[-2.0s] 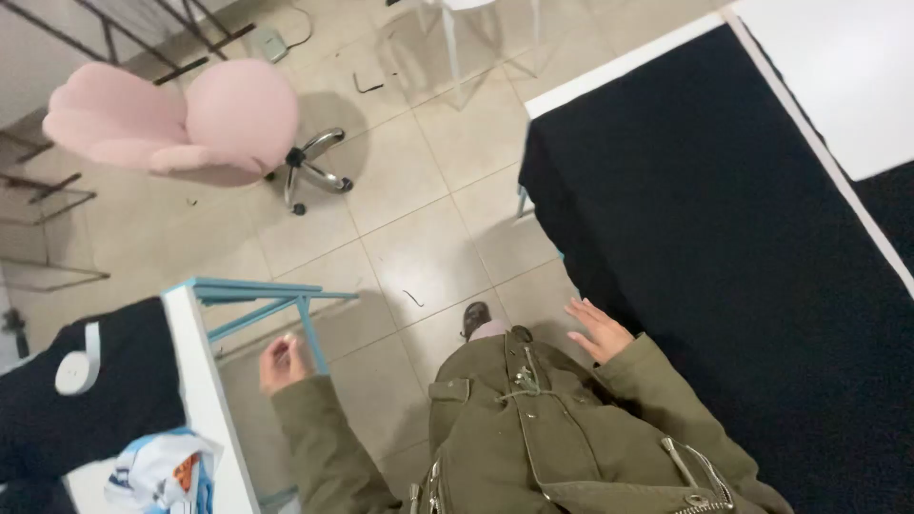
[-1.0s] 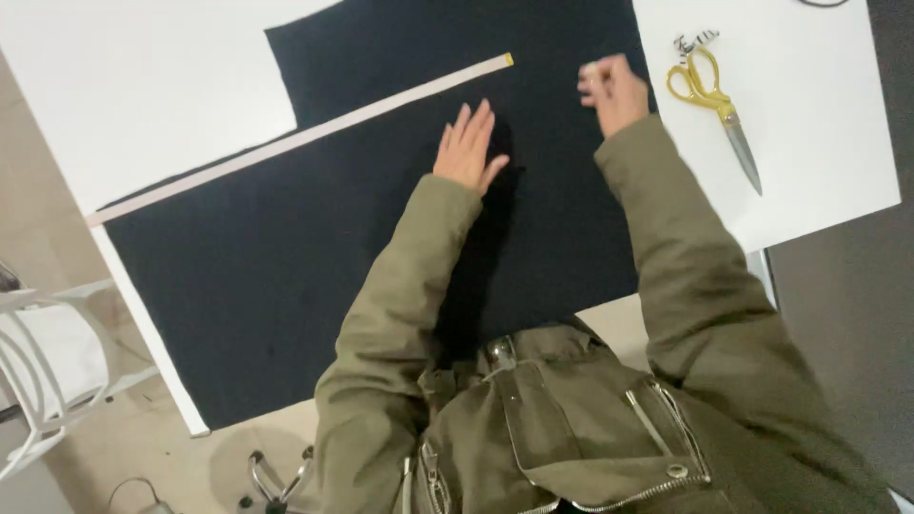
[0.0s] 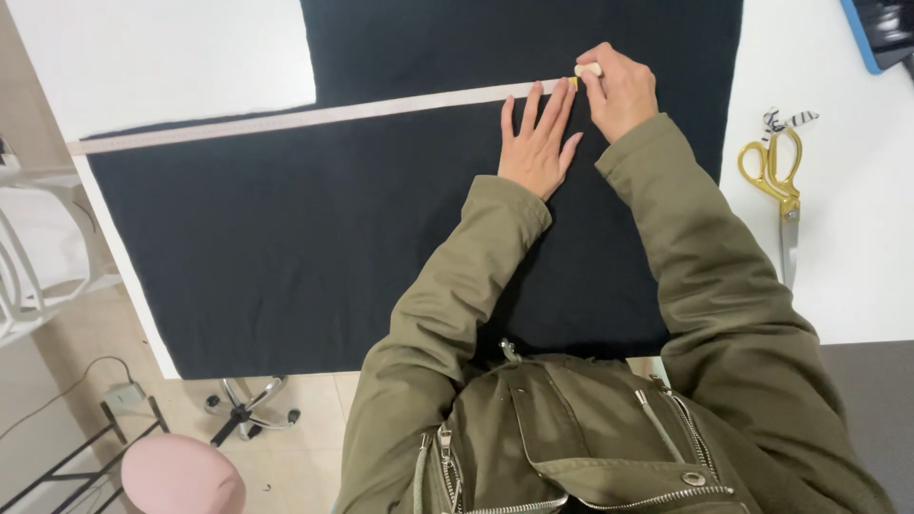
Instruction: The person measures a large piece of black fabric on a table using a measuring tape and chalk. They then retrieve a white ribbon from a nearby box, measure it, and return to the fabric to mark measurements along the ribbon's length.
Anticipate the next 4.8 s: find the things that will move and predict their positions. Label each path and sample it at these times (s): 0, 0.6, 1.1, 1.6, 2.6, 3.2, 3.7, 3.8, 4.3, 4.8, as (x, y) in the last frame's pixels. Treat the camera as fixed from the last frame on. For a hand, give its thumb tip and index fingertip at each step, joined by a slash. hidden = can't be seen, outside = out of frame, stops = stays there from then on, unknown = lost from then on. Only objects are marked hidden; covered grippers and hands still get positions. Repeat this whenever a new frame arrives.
small cream tailor's chalk: (587, 69) (583, 66) (587, 86) (586, 86) (568, 80) (543, 88) (516, 93) (499, 93) (477, 95) (450, 99)
left hand: (580, 136)/(570, 85) (578, 138)/(570, 90) (577, 139)/(570, 91) (575, 137)/(566, 91) (574, 143)/(563, 96) (575, 144)/(564, 104) (568, 158)/(569, 121) (581, 161)/(581, 123) (584, 155)/(583, 117) (579, 147)/(574, 110)
right hand: (584, 69)/(583, 59) (582, 66)/(585, 56) (584, 86)/(589, 77) (583, 85)/(586, 80) (569, 82)/(569, 76) (545, 87)/(541, 82) (519, 94)/(517, 91) (503, 96)/(503, 94) (484, 96)/(482, 91) (456, 102)/(453, 98)

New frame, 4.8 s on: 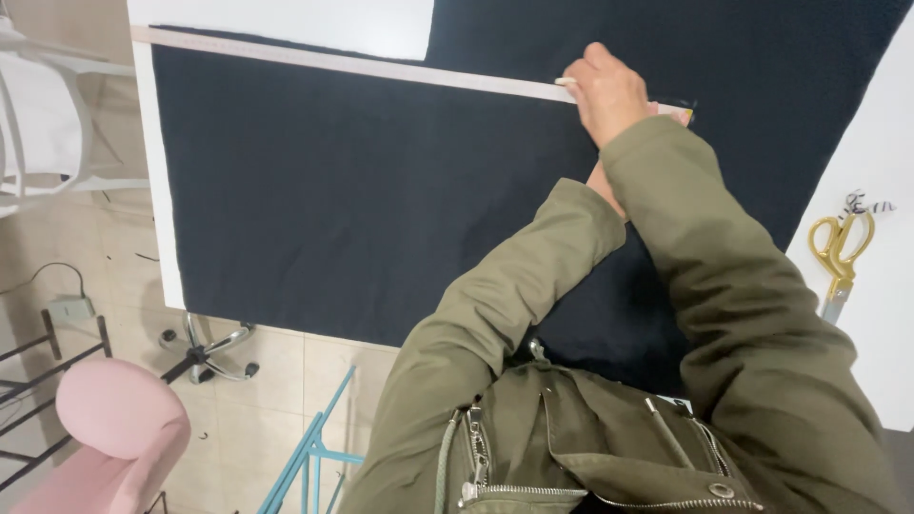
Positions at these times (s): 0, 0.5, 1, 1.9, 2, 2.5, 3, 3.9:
pale measuring tape with yellow tips: (414, 73) (414, 73) (414, 73) (414, 73) (414, 73) (414, 73) (414, 73) (435, 63)
small cream tailor's chalk: (566, 81) (549, 73) (545, 66) (486, 60) (473, 61) (469, 47) (443, 55) (818, 181)
left hand: (677, 166)/(686, 127) (687, 160)/(694, 117) (692, 159)/(701, 109) (689, 171)/(701, 120) (692, 163)/(702, 112) (695, 171)/(698, 125) (694, 165)/(702, 114) (677, 103)/(702, 77)
right hand: (570, 86)/(570, 82) (552, 75)/(550, 72) (542, 69)/(543, 65) (485, 61)/(487, 58) (477, 64)/(481, 60) (465, 47)/(470, 46) (442, 54)/(445, 51) (814, 177)/(824, 167)

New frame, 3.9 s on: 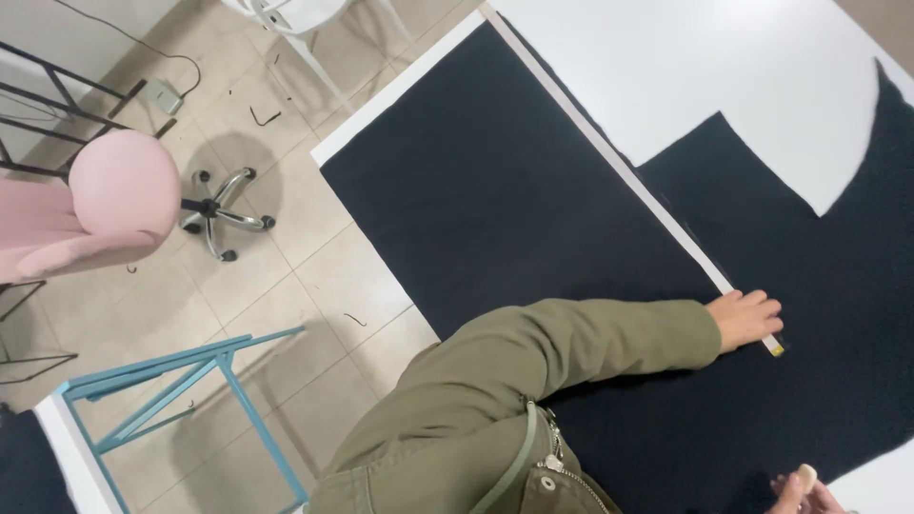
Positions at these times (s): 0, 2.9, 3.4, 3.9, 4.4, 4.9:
pale measuring tape with yellow tips: (628, 177) (505, 324) (521, 312) (541, 325) (558, 395) (560, 364)
small cream tailor's chalk: (805, 475) hidden hidden hidden (603, 399) (617, 422)
left hand: (751, 335)/(779, 332) (475, 153)/(492, 128) (500, 258)/(526, 228) (507, 297)/(538, 272) (595, 383)/(609, 387) (704, 327)/(728, 310)

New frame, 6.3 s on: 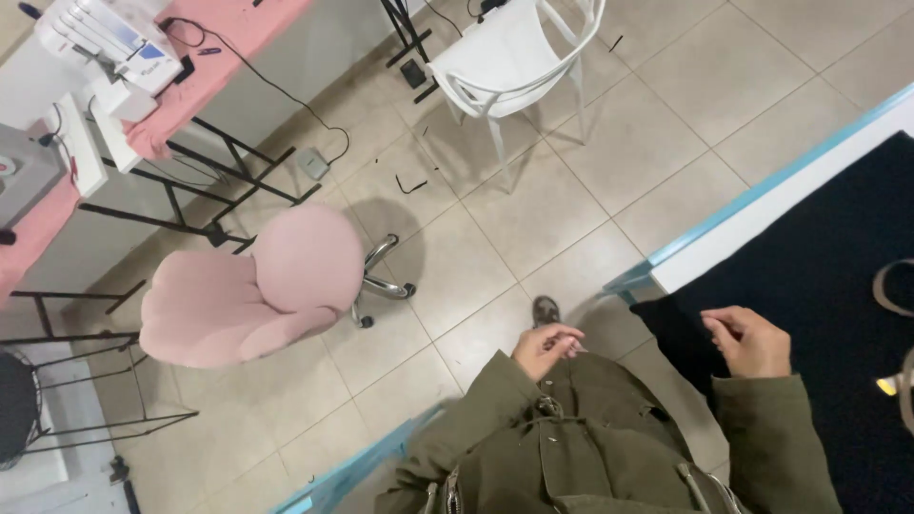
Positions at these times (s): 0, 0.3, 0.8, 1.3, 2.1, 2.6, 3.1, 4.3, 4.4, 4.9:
left hand: (566, 336)/(576, 331) (565, 216)/(571, 213) (658, 9)/(665, 14) outside outside outside outside outside outside outside
right hand: (710, 320)/(711, 313) (708, 207)/(715, 213) (801, 68)/(795, 77) outside outside outside outside outside outside outside

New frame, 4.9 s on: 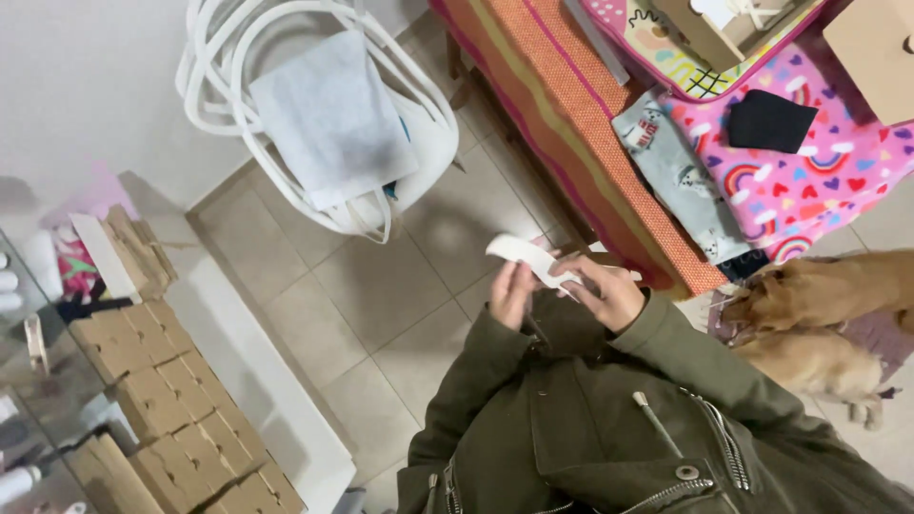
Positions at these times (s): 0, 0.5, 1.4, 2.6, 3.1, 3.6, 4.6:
short cream elastic strip: (531, 258) (498, 140) outside outside outside outside outside
open cardboard box with ribbon inside: (731, 26) (731, 26) (731, 26) (670, 23) outside outside outside
left hand: (529, 268)/(543, 249) (469, 116)/(474, 125) outside outside outside outside outside
right hand: (563, 285)/(556, 271) (536, 150)/(536, 156) (559, 13)/(568, 10) outside outside (729, 49)/(779, 36) outside

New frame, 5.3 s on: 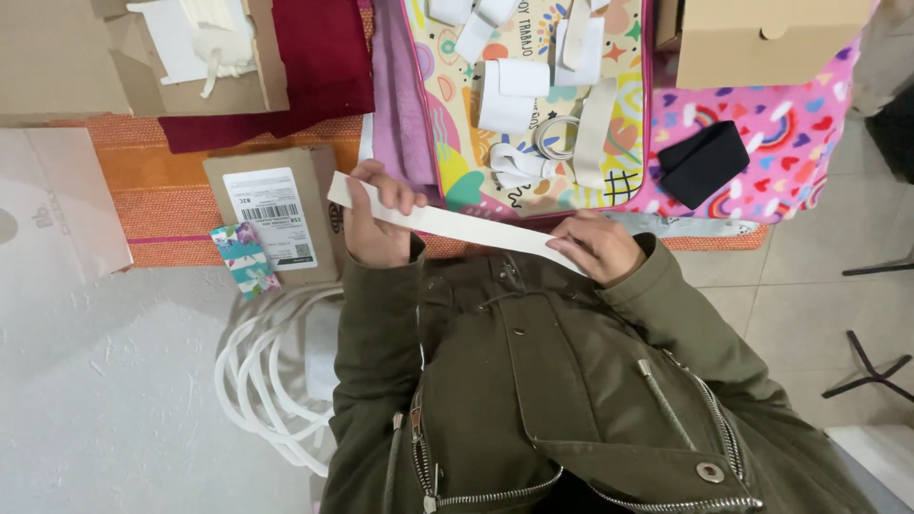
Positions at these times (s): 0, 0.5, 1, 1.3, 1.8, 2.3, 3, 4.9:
narrow off-white elastic strip: (460, 227) (435, 239) (441, 200) (437, 203) (431, 196) (433, 186) (506, 158) hidden
white elastic band: (483, 24) (483, 24) (483, 24) (483, 24) (483, 24) outside (590, 122) hidden
long wide white elastic band: (450, 10) (450, 10) (450, 10) (450, 10) (450, 10) (450, 10) (450, 10) (639, 267)
left hand: (345, 182)/(378, 170) (258, 203)/(290, 213) (374, 142)/(393, 145) (379, 147)/(403, 138) (406, 148)/(418, 145) (413, 143)/(424, 139) (485, 70)/(442, 5) (370, 165)/(379, 162)
right hand: (554, 249)/(556, 242) (576, 248)/(572, 237) (600, 131)/(625, 113) (611, 106)/(631, 66) (602, 64)/(600, 33) outside (565, 138)/(569, 123) unknown

